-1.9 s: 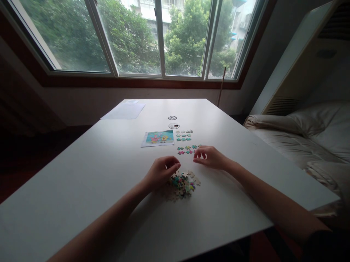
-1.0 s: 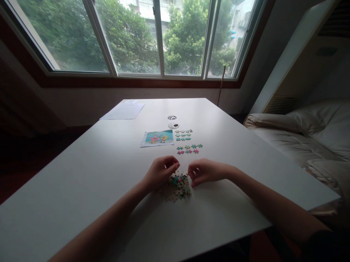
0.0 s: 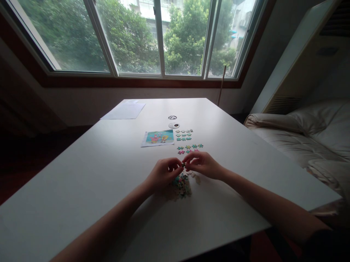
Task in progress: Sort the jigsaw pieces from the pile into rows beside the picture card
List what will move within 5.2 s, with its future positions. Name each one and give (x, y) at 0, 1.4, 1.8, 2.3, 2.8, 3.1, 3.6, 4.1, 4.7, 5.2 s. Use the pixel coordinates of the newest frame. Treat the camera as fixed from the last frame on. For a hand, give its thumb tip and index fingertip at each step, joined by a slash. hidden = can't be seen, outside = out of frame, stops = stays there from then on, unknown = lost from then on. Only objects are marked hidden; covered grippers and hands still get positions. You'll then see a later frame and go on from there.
dark patterned jigsaw piece: (184, 164) (183, 165) (184, 163) (187, 157) (187, 156) (187, 155) (187, 155) (186, 157) (190, 147) (194, 138)
left hand: (184, 168)/(183, 170) (183, 166)/(181, 170) (181, 165)/(180, 169) (178, 163)/(177, 167) stops
right hand: (186, 168)/(184, 163) (186, 171)/(185, 164) (186, 169)/(186, 162) (189, 163)/(189, 155) (190, 162)/(190, 154) (189, 162)/(189, 155) (189, 162)/(189, 155) (189, 162)/(188, 155) (193, 151)/(192, 146) (196, 142)/(196, 138)

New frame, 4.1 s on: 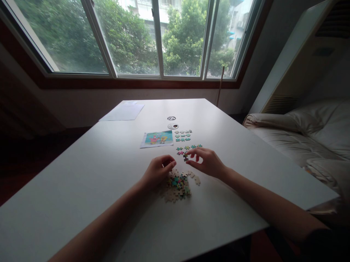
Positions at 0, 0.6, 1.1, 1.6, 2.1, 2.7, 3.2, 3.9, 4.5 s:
dark patterned jigsaw piece: (185, 157) (189, 148) (193, 139) (197, 133) (194, 131) stops
teal jigsaw piece: (197, 182) (197, 182) (197, 182) (197, 182) (197, 182) (197, 182) (196, 181) (191, 167) (188, 168)
left hand: (176, 163)/(175, 167) (175, 163)/(175, 167) (175, 163)/(175, 167) (175, 163)/(174, 167) (176, 163)/(175, 167) (175, 163)/(175, 167) (175, 163)/(175, 167) (179, 166)/(179, 170) (186, 172)/(184, 171)
right hand: (188, 163)/(187, 156) (192, 151)/(191, 146) (195, 142)/(195, 139) (197, 134)/(198, 132) (196, 132)/(194, 131) (192, 135)/(190, 135) (199, 189)/(196, 176) (192, 170)/(190, 170) (189, 170)/(188, 169)

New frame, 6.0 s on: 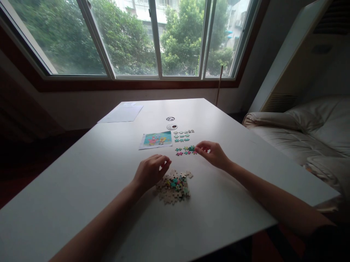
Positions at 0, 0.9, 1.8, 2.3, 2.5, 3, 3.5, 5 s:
teal jigsaw piece: (193, 148) (195, 140) (193, 139) stops
green patterned jigsaw piece: (190, 175) (190, 175) (190, 175) (190, 175) (189, 174) (188, 166) (184, 167) (182, 170)
left hand: (169, 163)/(168, 165) (169, 162)/(164, 166) (169, 161)/(164, 165) (169, 162)/(165, 166) (170, 163)/(166, 167) (174, 168)/(167, 175) (182, 170)/(181, 173) (182, 168)/(181, 174)
right hand: (196, 150)/(196, 151) (198, 140)/(199, 142) (193, 138)/(193, 138) (191, 168)/(189, 166) (192, 182)/(187, 175) (192, 165)/(189, 167) (185, 166)/(183, 167) (185, 176)/(183, 168)

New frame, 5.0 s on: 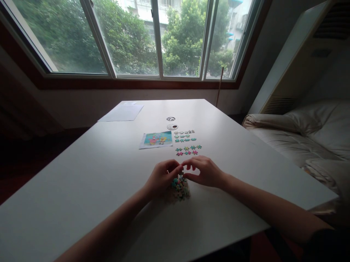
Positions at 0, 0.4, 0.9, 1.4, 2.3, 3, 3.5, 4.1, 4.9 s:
green patterned jigsaw piece: (183, 170) (182, 170) (186, 162) (191, 154) (195, 146) (197, 131) stops
left hand: (183, 168)/(181, 174) (183, 168)/(180, 174) (179, 164)/(176, 171) (176, 162)/(174, 168) (172, 159)/(170, 164) (171, 159)/(169, 165) (171, 159)/(169, 165) (171, 159)/(169, 165) (180, 168)/(179, 173)
right hand: (185, 176)/(183, 168) (185, 176)/(184, 168) (190, 168)/(188, 159) (194, 160)/(192, 152) (198, 151)/(196, 145) (198, 133)/(198, 131) (197, 132)/(196, 131) (185, 156)/(185, 155) (184, 167)/(186, 169)

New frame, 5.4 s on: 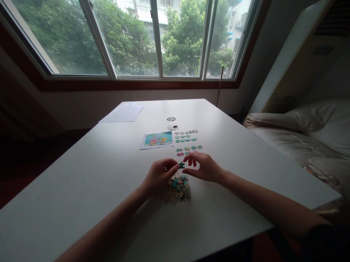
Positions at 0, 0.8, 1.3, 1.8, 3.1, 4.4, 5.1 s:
teal jigsaw piece: (182, 165) (188, 153) (188, 154) (187, 157) (200, 140) stops
left hand: (180, 166)/(179, 170) (175, 163)/(174, 167) (175, 163)/(174, 167) (177, 165)/(176, 169) (177, 166)/(176, 170) (162, 165)/(160, 168) (172, 170)/(173, 172)
right hand: (184, 173)/(186, 164) (191, 158)/(191, 153) (191, 159)/(191, 154) (190, 161)/(189, 157) (203, 142)/(201, 141) (188, 173)/(183, 169) (184, 175)/(182, 174)

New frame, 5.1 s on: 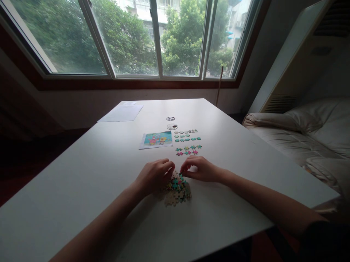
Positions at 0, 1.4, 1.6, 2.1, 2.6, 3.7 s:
dark green jigsaw piece: (180, 174) (180, 168) (181, 166) (184, 157) (188, 150) (201, 131)
left hand: (172, 169)/(172, 171) (177, 173)/(177, 177) (177, 178)/(178, 178) (176, 176)/(177, 178) (176, 175)/(177, 177) (165, 166)/(166, 169)
right hand: (183, 175)/(182, 174) (184, 172)/(180, 166) (184, 170)/(181, 164) (187, 162)/(185, 155) (191, 155)/(191, 148) (200, 132)/(201, 130)

